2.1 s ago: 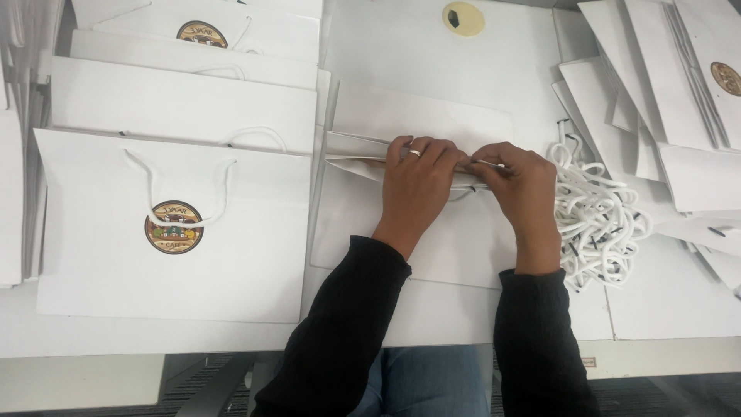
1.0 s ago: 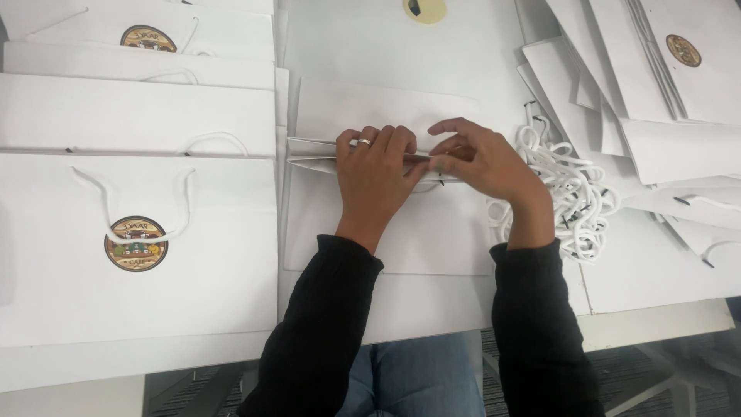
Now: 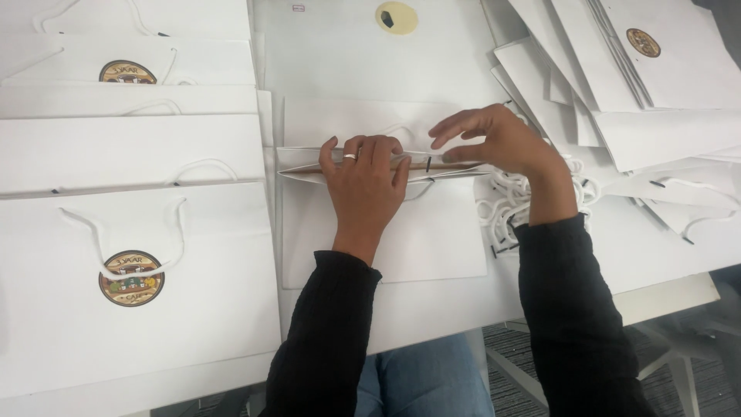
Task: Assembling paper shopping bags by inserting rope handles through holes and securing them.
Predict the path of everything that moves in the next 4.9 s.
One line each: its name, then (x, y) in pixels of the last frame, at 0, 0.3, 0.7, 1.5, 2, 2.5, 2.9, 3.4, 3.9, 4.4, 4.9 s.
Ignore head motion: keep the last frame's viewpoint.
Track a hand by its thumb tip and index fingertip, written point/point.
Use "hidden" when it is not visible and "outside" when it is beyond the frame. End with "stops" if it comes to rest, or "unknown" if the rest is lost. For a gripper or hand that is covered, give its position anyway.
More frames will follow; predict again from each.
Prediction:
white paper bag with round logo: (384, 203) (390, 208) (395, 212) (423, 238) (441, 270) (486, 252) (172, 105) (119, 89) (61, 64) (87, 94) (87, 94)
white rope handle: (399, 129) (399, 129) (399, 129) (399, 129) (424, 143) hidden hidden hidden hidden hidden hidden
left hand: (404, 158)/(394, 151) (404, 159)/(393, 144) (404, 150)/(378, 128) (389, 167)/(355, 136) (371, 205)/(331, 183) (354, 226)/(327, 201) (266, 291)/(248, 285) (289, 283)/(262, 268) (294, 279)/(263, 263) (296, 293)/(286, 292) (299, 298)/(294, 303)
right hand: (440, 154)/(431, 142) (416, 162)/(425, 156) (418, 141)/(438, 147) (468, 309)/(497, 269) (497, 281)/(488, 252) (509, 227)/(517, 194) (334, 86)/(359, 41) (272, 113)/(290, 80) (219, 94)/(260, 75) (384, 104)/(412, 73) (560, 109)/(632, 70)

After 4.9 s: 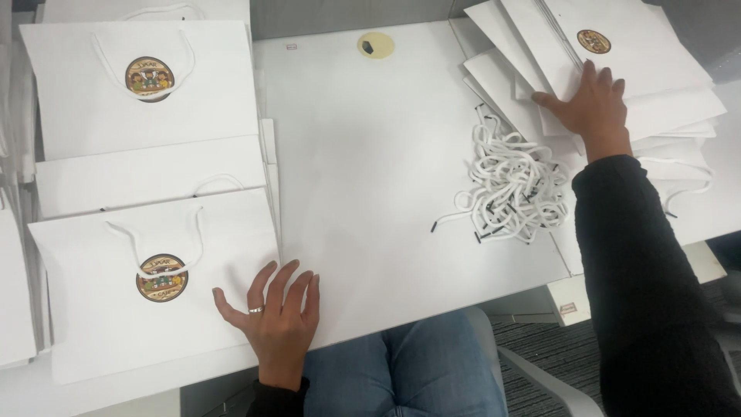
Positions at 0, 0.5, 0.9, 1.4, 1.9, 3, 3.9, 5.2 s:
white paper bag with round logo: (631, 44) (620, 47) (567, 53) (445, 114) (422, 201) (423, 208) (394, 237) (390, 235)
left hand: (311, 279)/(306, 282) (311, 277)/(306, 282) (311, 278)/(306, 283) (319, 282)/(313, 285) (363, 293)/(336, 269) (316, 173)/(294, 223) (360, 265)/(298, 236) (347, 207)/(331, 196)
right hand: (537, 99)/(598, 58) (583, 90)/(578, 84) (526, 86)/(518, 84) (454, 177)/(447, 170) (537, 239)/(535, 236) (529, 140)/(495, 139) (478, 252)/(482, 223) (478, 162)/(485, 162)

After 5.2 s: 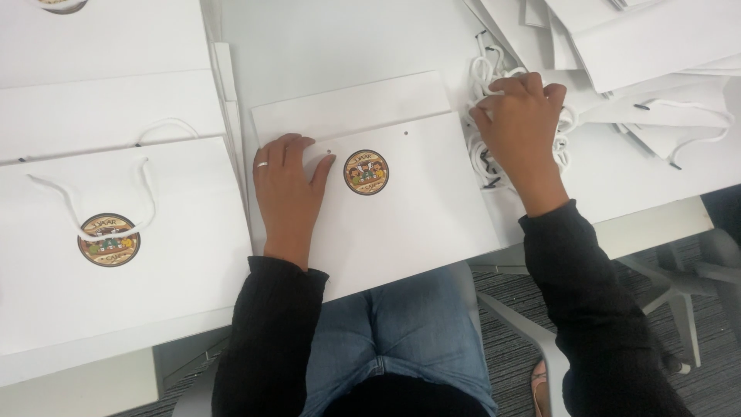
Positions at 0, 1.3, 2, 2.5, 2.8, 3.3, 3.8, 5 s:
white rope handle: (492, 98) (406, 114) (403, 119) (392, 125) (381, 113) (382, 115) (417, 126) (376, 127)
left hand: (328, 157)/(309, 144) (299, 152)/(302, 139) (301, 159)/(307, 142) (305, 160)/(309, 141) (305, 154)/(309, 140) (315, 159)/(314, 148) (314, 165)/(318, 169) (328, 146)/(317, 145)
right hand: (480, 109)/(488, 111) (431, 124)/(425, 101) (369, 194)/(354, 191) (351, 176)/(353, 171) (340, 157)/(336, 151) (333, 158)/(334, 158) (335, 163)/(345, 149) (362, 155)/(382, 142)

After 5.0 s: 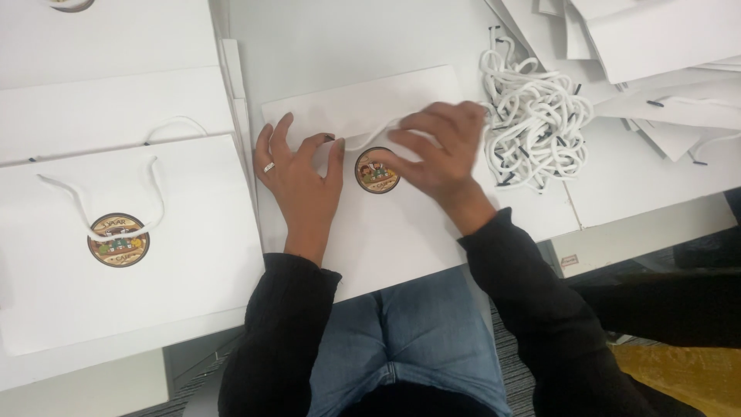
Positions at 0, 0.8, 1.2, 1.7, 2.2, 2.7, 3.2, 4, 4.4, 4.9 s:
white paper bag with round logo: (380, 191) (380, 196) (378, 191) (379, 185) (374, 180) (374, 180) (373, 179) (378, 179) (372, 182) (382, 172)
white rope handle: (388, 125) (430, 121) (419, 201) (402, 162) (372, 160) (371, 157) (380, 150) (384, 158) (399, 167) (399, 167)
left hand: (338, 145)/(327, 144) (361, 147)/(326, 137) (392, 124)/(380, 127) (403, 135)/(380, 127) (398, 125)/(378, 127) (394, 134)/(379, 132) (397, 132)/(380, 145) (399, 122)/(396, 130) (359, 106)/(351, 118) (366, 132)/(342, 130)
right hand: (374, 155)/(394, 141) (448, 186)/(451, 179) (484, 187)/(484, 188) (433, 121)/(431, 109) (414, 132)/(415, 125) (406, 134)/(408, 127) (407, 130)/(420, 123) (405, 133)/(420, 129) (398, 146)/(424, 125) (409, 137)/(421, 121)

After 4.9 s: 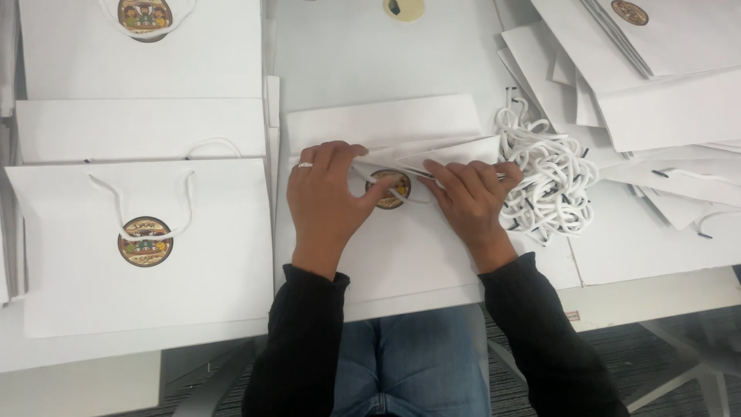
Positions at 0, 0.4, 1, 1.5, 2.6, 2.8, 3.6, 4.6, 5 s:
white rope handle: hidden hidden hidden hidden hidden (521, 179) hidden (424, 116) (432, 121)
left hand: (381, 170)/(358, 167) (352, 191)/(347, 152) (343, 186)/(348, 186) (361, 183)/(350, 197) (357, 175)/(351, 179) (357, 174)/(351, 180) (352, 177)/(349, 177) (347, 182)/(333, 179) (351, 182)/(335, 190)
right hand: (419, 178)/(432, 165) (427, 181)/(434, 187) (413, 189)/(429, 182) (421, 189)/(423, 191) (519, 187)/(528, 171) (518, 189)/(521, 182) (548, 15)/(542, 33) (335, 129)/(334, 124) (351, 120)/(357, 118)

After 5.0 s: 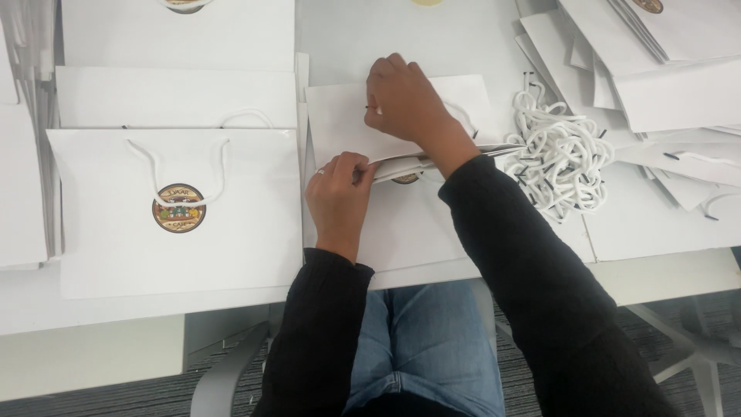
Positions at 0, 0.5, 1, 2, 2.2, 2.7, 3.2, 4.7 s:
white rope handle: (454, 108) (387, 148) (381, 151) (455, 115) (456, 115) (453, 118) (448, 117) (436, 125)
left hand: (375, 163)/(361, 169) (368, 161)/(366, 161) (365, 163)/(368, 163) (366, 155)/(364, 145) (367, 158)/(357, 135) (365, 157)/(351, 129) (360, 158)/(351, 127) (367, 169)/(386, 165)
right hand: (375, 105)/(381, 103) (383, 150)/(376, 149) (383, 150)/(376, 147) (381, 153)/(374, 150) (381, 160)/(372, 153) (382, 158)/(367, 139) (380, 164)/(377, 163) (472, 131)/(475, 116)

